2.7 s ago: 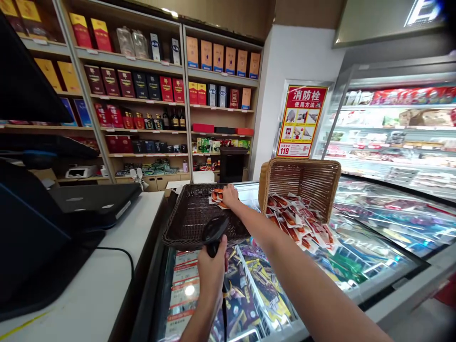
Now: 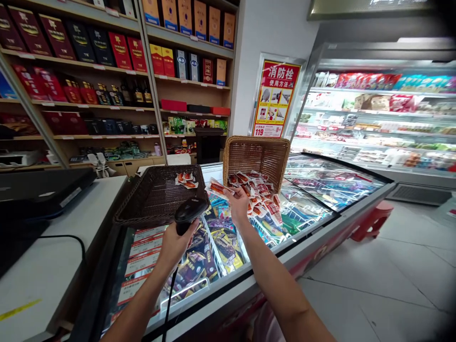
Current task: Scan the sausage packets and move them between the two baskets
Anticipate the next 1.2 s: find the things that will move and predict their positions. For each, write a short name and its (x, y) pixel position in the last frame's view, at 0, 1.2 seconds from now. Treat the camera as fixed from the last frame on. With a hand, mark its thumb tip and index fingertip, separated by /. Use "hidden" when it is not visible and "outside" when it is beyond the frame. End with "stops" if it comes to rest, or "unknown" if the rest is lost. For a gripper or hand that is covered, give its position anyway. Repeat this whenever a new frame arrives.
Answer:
red and white sausage packet: (219, 190) (178, 182)
right hand: (225, 189)/(229, 190) (178, 180)/(184, 179)

